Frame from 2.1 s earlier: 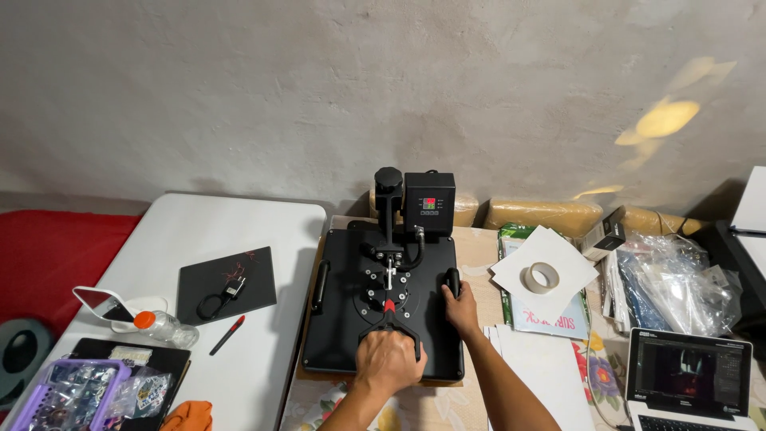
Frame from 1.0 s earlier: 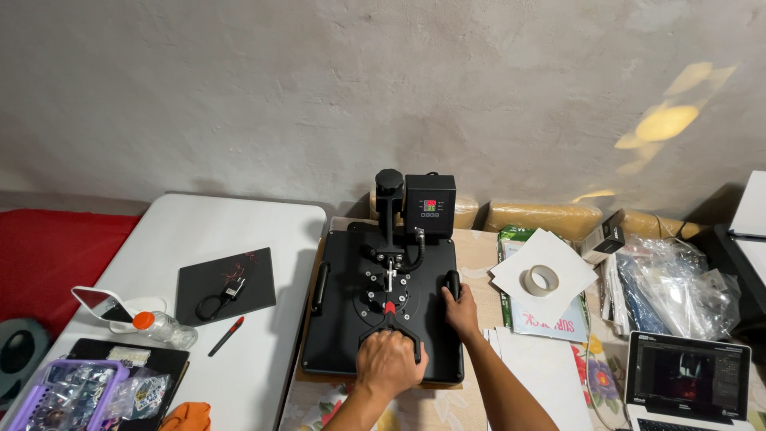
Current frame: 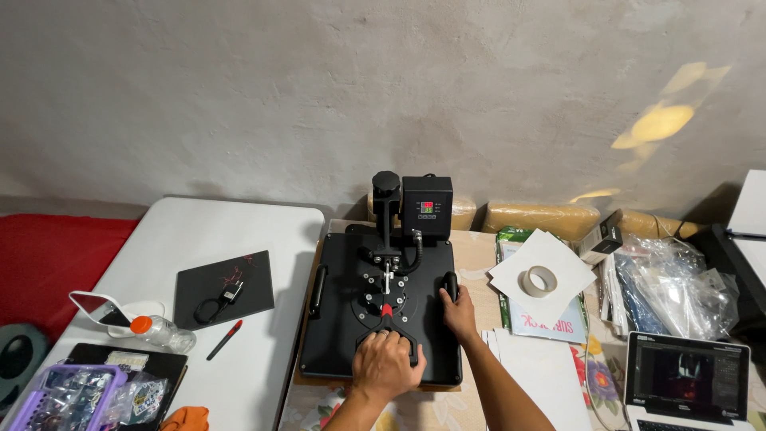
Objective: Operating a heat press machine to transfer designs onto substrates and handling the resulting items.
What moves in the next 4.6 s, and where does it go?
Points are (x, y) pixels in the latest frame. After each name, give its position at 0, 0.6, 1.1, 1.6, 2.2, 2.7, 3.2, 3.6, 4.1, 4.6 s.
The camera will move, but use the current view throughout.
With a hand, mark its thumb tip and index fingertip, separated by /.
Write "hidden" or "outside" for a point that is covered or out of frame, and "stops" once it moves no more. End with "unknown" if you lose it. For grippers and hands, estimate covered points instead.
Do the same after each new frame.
left hand: (419, 347)/(402, 354) (418, 344)/(399, 351) (422, 345)/(399, 353) (421, 346)/(400, 357) (425, 350)/(399, 358) (423, 350)/(399, 358) (423, 354)/(399, 358) (421, 354)/(399, 359) (420, 352)/(399, 362) (421, 364)/(399, 365)

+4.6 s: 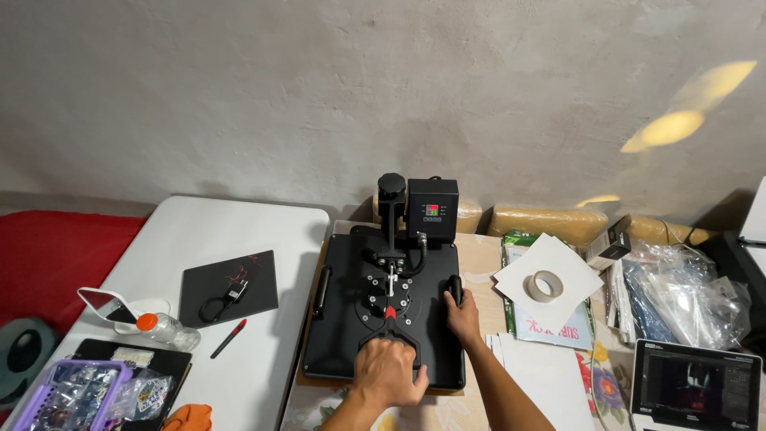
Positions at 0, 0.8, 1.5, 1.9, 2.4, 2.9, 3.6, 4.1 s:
black swing-away heat press: (388, 298) (389, 297) (388, 300) (388, 298) (389, 298) (346, 277) (325, 243) (324, 245)
brown Teflon sheet: hidden hidden hidden hidden hidden (419, 328) (381, 327) (377, 319)
left hand: (423, 368)/(402, 368) (412, 358)/(402, 360) (436, 217)/(407, 221) (429, 180)/(400, 181) (444, 214)/(427, 191) (386, 322)/(385, 311) (309, 307)/(299, 297) (337, 378)/(312, 368)
right hand: (446, 291)/(451, 293) (447, 290)/(451, 293) (446, 289)/(453, 289) (447, 297)/(464, 287) (437, 322)/(464, 304) (368, 380)/(377, 336) (455, 382)/(458, 386) (441, 325)/(441, 321)

